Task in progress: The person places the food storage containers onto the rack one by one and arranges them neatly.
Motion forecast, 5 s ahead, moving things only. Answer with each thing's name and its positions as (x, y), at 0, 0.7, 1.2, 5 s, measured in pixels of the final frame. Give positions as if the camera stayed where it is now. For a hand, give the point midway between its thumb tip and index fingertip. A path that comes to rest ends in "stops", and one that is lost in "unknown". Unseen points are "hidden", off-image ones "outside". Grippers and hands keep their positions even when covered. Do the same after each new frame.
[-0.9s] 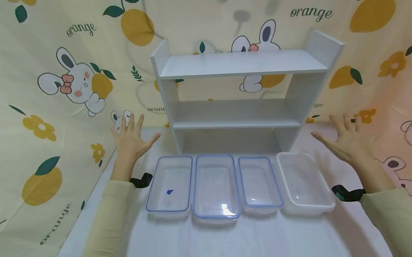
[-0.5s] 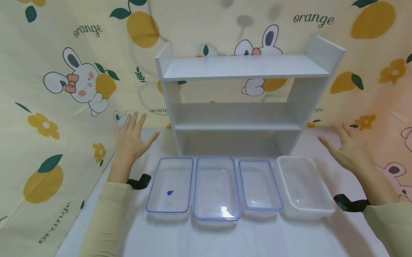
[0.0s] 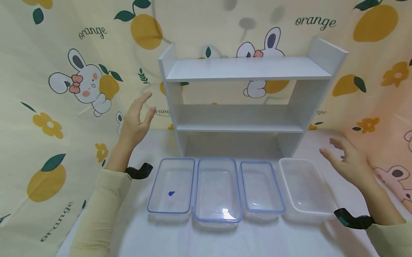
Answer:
left hand: (157, 101) (164, 68) (169, 63) (169, 65)
right hand: (328, 145) (326, 171) (325, 179) unknown

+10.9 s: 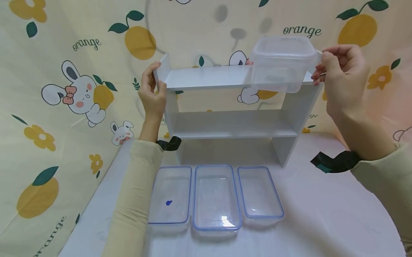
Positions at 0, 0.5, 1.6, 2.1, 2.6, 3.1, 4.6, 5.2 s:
translucent container with white lid: (282, 64) (282, 64) (287, 62) (296, 60) stops
right hand: (326, 51) (303, 64) (285, 66) (298, 64) (300, 67) (298, 94) (279, 157) (276, 172)

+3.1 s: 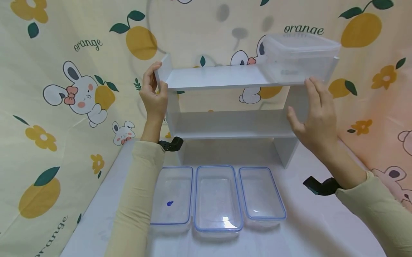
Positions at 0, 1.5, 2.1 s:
right hand: (301, 94) (281, 158) (278, 173)

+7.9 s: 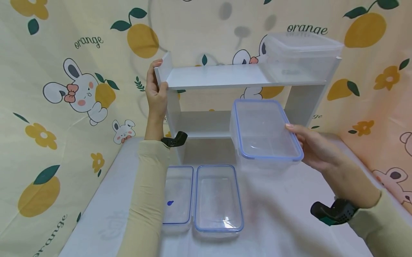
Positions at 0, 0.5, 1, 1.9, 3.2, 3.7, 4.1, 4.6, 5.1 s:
small clear container with blue-rimmed lid: hidden (263, 129) (255, 114) (244, 88) (231, 78) (227, 75) (226, 74) stops

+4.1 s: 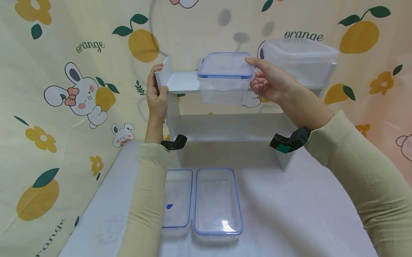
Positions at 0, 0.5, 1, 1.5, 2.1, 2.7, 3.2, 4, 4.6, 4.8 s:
small clear container with blue-rimmed lid: (225, 78) (226, 76) (226, 75) (227, 75) (227, 75) (227, 75) (226, 75) (222, 70) stops
right hand: (249, 65) (248, 63) (253, 66) (260, 78) (260, 89) (248, 89) (239, 89) (232, 84) stops

